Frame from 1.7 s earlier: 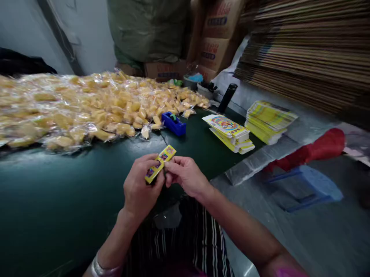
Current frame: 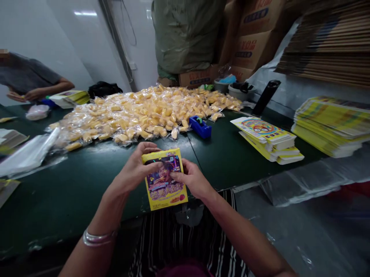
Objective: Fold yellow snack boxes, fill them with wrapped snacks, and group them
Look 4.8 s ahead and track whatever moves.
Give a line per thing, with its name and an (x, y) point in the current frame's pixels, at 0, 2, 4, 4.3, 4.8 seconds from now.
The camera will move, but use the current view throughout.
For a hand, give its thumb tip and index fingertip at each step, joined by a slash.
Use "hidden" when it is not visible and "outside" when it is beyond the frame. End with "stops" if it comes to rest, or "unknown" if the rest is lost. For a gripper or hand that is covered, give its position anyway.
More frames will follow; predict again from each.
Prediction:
yellow snack box: (165, 179) outside stops
large white printed display carton: hidden outside (16, 120) (83, 96) (161, 153)
left hand: (163, 163)/(155, 148) outside (7, 110)/outside (37, 112)/(46, 117) (161, 177)/(164, 180)
right hand: (171, 172)/(173, 165) (150, 171)/(149, 164) (150, 170)/(148, 165) (146, 150)/(147, 147) (172, 156)/(172, 150)

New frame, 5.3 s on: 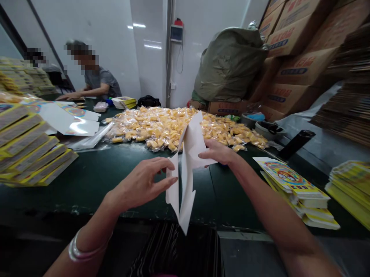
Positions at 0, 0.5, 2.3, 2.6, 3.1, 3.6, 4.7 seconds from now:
large white printed display carton: (188, 165) (203, 175) (125, 193) (191, 185) (182, 174) (178, 221) (178, 211)
left hand: (173, 180)/(177, 173) (181, 155)/(179, 130) (167, 177)/(166, 182) (171, 186)/(169, 197) (179, 167)/(182, 165) (196, 214)/(202, 218) (146, 187)/(140, 167)
right hand: (200, 158)/(195, 154) (199, 159)/(192, 160) (190, 160)/(182, 155) (192, 175)/(188, 175) (200, 157)/(195, 156) (219, 195)/(215, 198) (206, 201)/(206, 178)

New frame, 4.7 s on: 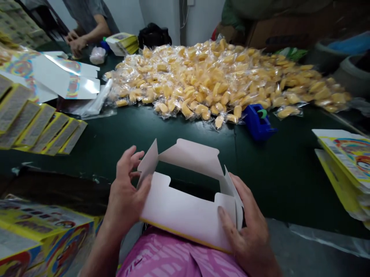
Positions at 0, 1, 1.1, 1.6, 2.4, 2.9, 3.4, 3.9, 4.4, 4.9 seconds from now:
large white printed display carton: (188, 196) (183, 197) (183, 201) (183, 205) (177, 204) (178, 199) (175, 245) hidden (197, 144) (208, 129)
left hand: (148, 172)/(136, 147) (173, 172)/(170, 139) (170, 171)/(176, 158) (174, 206)/(176, 188) (170, 181)/(180, 171) (154, 176)/(154, 155) (148, 210)/(153, 179) unknown
right hand: (226, 202)/(232, 174) (205, 201)/(199, 200) (212, 198)/(208, 196) (209, 201)/(200, 199) (198, 190)/(188, 166) (195, 179)/(193, 176) (186, 233)/(188, 202) unknown

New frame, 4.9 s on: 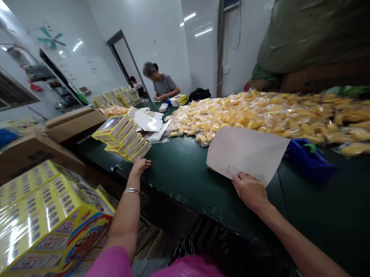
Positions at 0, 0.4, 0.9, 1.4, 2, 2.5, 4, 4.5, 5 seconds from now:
large white printed display carton: (246, 156) (245, 159) (245, 160) (244, 163) (243, 162) hidden (187, 107) stops
left hand: (149, 155)/(148, 155) (144, 156)/(144, 157) (141, 153)/(142, 153) (136, 151)/(137, 151) (129, 145)/(130, 145) (125, 141)/(124, 140) unknown

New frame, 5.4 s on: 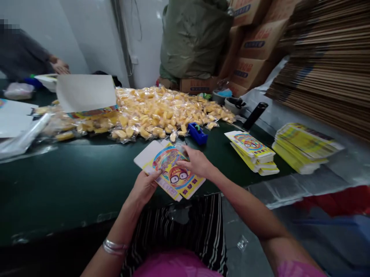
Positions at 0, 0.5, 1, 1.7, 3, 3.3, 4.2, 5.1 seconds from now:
yellow snack box: (172, 169) (165, 172) (162, 170) (158, 198) (187, 225) (188, 225) (180, 226) (192, 233)
left hand: (163, 170)/(161, 163) (155, 168)/(152, 160) (149, 168)/(153, 169) (154, 190)/(144, 176) (177, 195)/(172, 199) (174, 197)/(176, 198) (166, 201)/(166, 200) (177, 208)/(178, 200)
right hand: (176, 167)/(178, 159) (167, 166)/(168, 167) (158, 167)/(156, 167) (171, 189)/(173, 169) (191, 193)/(194, 195) (198, 202)/(196, 202) (193, 209)/(190, 200) (184, 202)/(183, 212)

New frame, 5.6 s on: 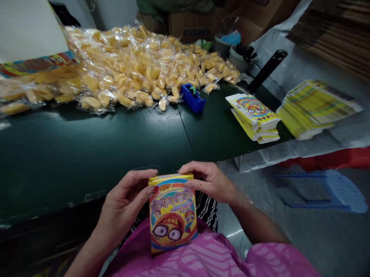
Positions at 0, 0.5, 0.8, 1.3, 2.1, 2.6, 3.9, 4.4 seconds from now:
yellow snack box: (172, 213) (163, 199) (146, 153) (148, 145) (156, 149) (125, 104) (108, 104) (105, 98)
left hand: (154, 184)/(155, 177) (144, 164)/(146, 163) (136, 121)/(136, 123) (141, 122)/(143, 122) (149, 126)/(148, 124) (121, 102)/(117, 95) (120, 113)/(121, 105) (102, 103)/(89, 95)
right hand: (182, 183)/(177, 174) (173, 167)/(172, 158) (184, 108)/(183, 110) (192, 88)/(198, 93) (200, 101)/(199, 104) (164, 90)/(167, 100) (124, 100)/(129, 113) (119, 105)/(132, 111)

